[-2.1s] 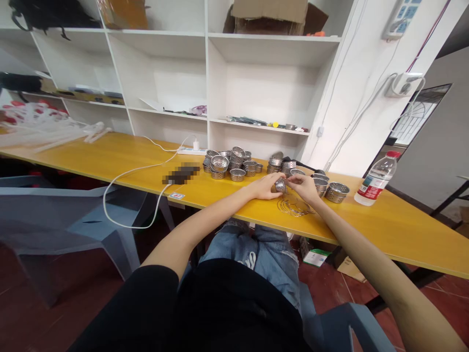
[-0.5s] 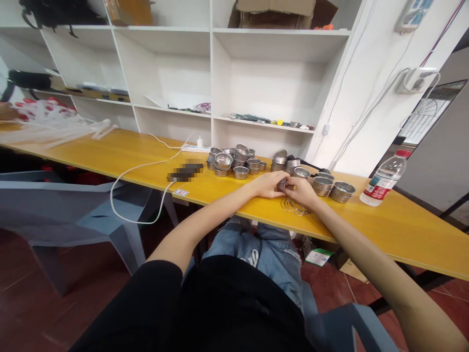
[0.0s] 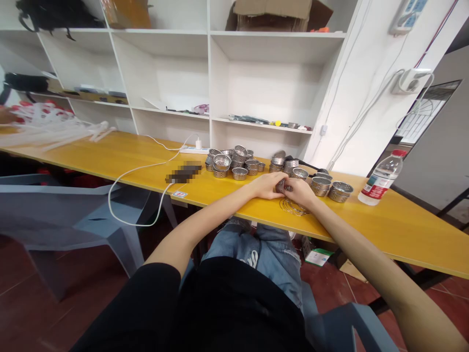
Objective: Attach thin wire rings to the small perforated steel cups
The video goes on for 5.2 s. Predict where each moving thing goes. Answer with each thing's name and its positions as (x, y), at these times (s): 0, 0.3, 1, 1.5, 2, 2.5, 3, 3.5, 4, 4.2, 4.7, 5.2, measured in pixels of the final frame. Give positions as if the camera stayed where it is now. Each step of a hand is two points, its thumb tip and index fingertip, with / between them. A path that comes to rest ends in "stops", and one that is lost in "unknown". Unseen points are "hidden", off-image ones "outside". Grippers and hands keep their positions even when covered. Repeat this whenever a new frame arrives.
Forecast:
small perforated steel cup: (281, 186) (283, 184) (283, 182) (281, 177) hidden hidden hidden hidden (242, 170) stops
left hand: (284, 196)/(288, 181) (285, 195)/(290, 178) (285, 194)/(291, 174) (284, 187)/(281, 178) (257, 161)/(248, 159) (250, 163)/(243, 164) (250, 166)/(244, 167) (255, 165)/(248, 159) (274, 178)/(274, 175) stops
right hand: (284, 189)/(282, 190) (286, 185)/(284, 185) (288, 178)/(288, 178) (290, 176)/(291, 176) (292, 176)/(291, 178) (295, 177)/(295, 179) (301, 175)/(301, 176) (301, 176)/(301, 176) (298, 179)/(300, 179) (301, 177)/(304, 177) (311, 179)/(312, 178) (313, 181)/(311, 179)

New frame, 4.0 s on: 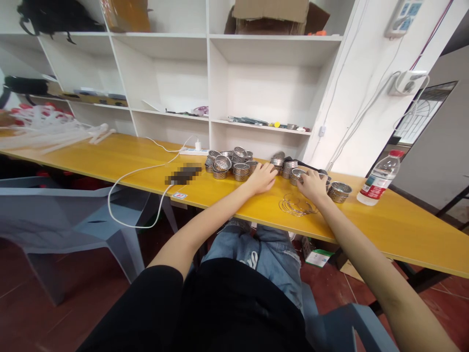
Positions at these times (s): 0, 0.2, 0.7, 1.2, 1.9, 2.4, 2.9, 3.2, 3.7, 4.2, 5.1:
small perforated steel cup: hidden hidden hidden hidden hidden (310, 176) (288, 177) (281, 178) (280, 181) stops
left hand: (274, 179)/(273, 176) (273, 180)/(272, 177) (272, 181)/(272, 178) (272, 181)/(272, 179) (271, 181)/(272, 179) (272, 181)/(272, 179) (276, 182)/(278, 172) (279, 184)/(279, 176) (278, 187)/(276, 183) stops
right hand: (298, 179)/(300, 180) (300, 178)/(303, 177) (310, 179)/(311, 179) (312, 182)/(310, 180) (313, 179)/(309, 176) (312, 175)/(307, 170) (288, 179)/(283, 177) (283, 182)/(280, 181) (280, 185)/(278, 186) (281, 183)/(293, 191) (281, 199)/(282, 198)

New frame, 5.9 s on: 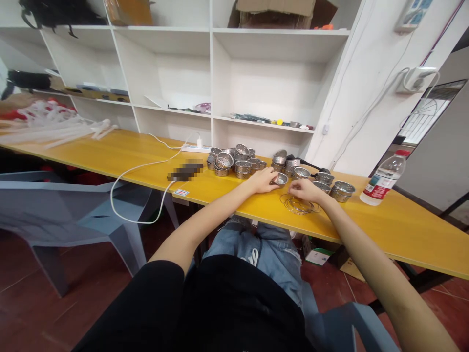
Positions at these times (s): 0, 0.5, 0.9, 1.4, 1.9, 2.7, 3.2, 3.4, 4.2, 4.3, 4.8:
thin wire ring: hidden hidden hidden hidden hidden (288, 185) (287, 189) (286, 182) (285, 173) stops
left hand: (278, 187)/(275, 180) (278, 187)/(275, 181) (277, 187)/(274, 181) (277, 187)/(275, 181) (278, 187)/(276, 180) (278, 187)/(274, 182) (279, 188)/(274, 182) (279, 188)/(274, 182) (285, 182)/(285, 176) (285, 179)/(286, 175) (284, 175)/(283, 176)
right hand: (288, 192)/(290, 194) (283, 193)/(286, 195) (285, 192)/(285, 194) (284, 192)/(284, 194) (284, 192)/(284, 194) (290, 183)/(289, 185) (288, 187)/(286, 190) (287, 182)/(286, 184) (292, 171)/(288, 170) (292, 171)/(287, 171) (292, 168)/(290, 167)

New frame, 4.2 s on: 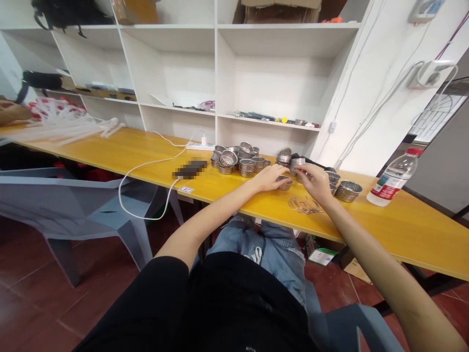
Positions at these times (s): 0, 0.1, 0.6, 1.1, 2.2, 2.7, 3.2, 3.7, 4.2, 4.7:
left hand: (290, 181)/(289, 174) (289, 178)/(291, 173) (289, 174)/(287, 175) (285, 170)/(285, 173) (282, 173)/(282, 176) (283, 174)/(282, 177) (283, 174)/(282, 177) (283, 173)/(283, 176) (283, 174)/(283, 177) (290, 177)/(286, 180)
right hand: (297, 170)/(293, 169) (297, 170)/(292, 170) (297, 167)/(295, 166) (295, 172)/(292, 174) (292, 177)/(287, 176) (291, 176)/(286, 177) (290, 176)/(286, 178) (290, 177)/(285, 178) (291, 179)/(284, 175) (290, 178)/(286, 184)

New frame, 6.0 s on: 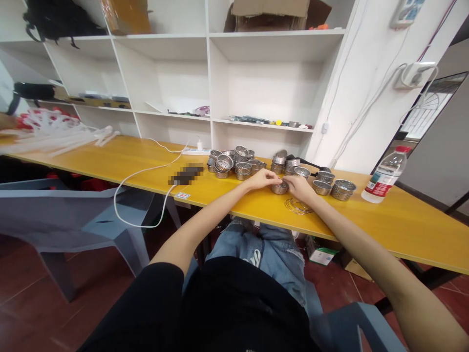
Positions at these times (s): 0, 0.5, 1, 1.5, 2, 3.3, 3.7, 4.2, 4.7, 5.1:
left hand: (285, 183)/(278, 185) (286, 182)/(277, 187) (281, 186)/(277, 185) (285, 186)/(279, 186) (288, 186)/(279, 187) (285, 187)/(277, 188) (284, 186)/(278, 186) (286, 182)/(278, 185) (285, 181)/(278, 184) (286, 193)/(279, 182)

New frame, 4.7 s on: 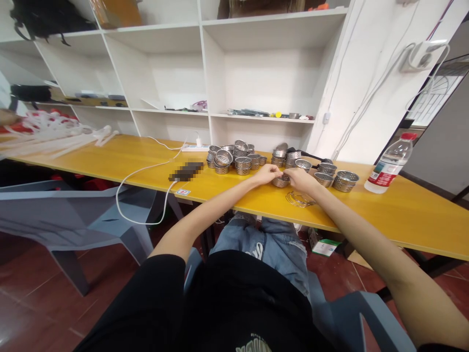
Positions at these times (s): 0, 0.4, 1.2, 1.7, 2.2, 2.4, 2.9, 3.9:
left hand: (286, 175)/(279, 177) (287, 187)/(280, 176) (283, 189)/(277, 177) (286, 187)/(276, 173) stops
right hand: (291, 178)/(283, 178) (285, 180)/(284, 180) (277, 179)/(284, 184) (276, 173)/(283, 181) stops

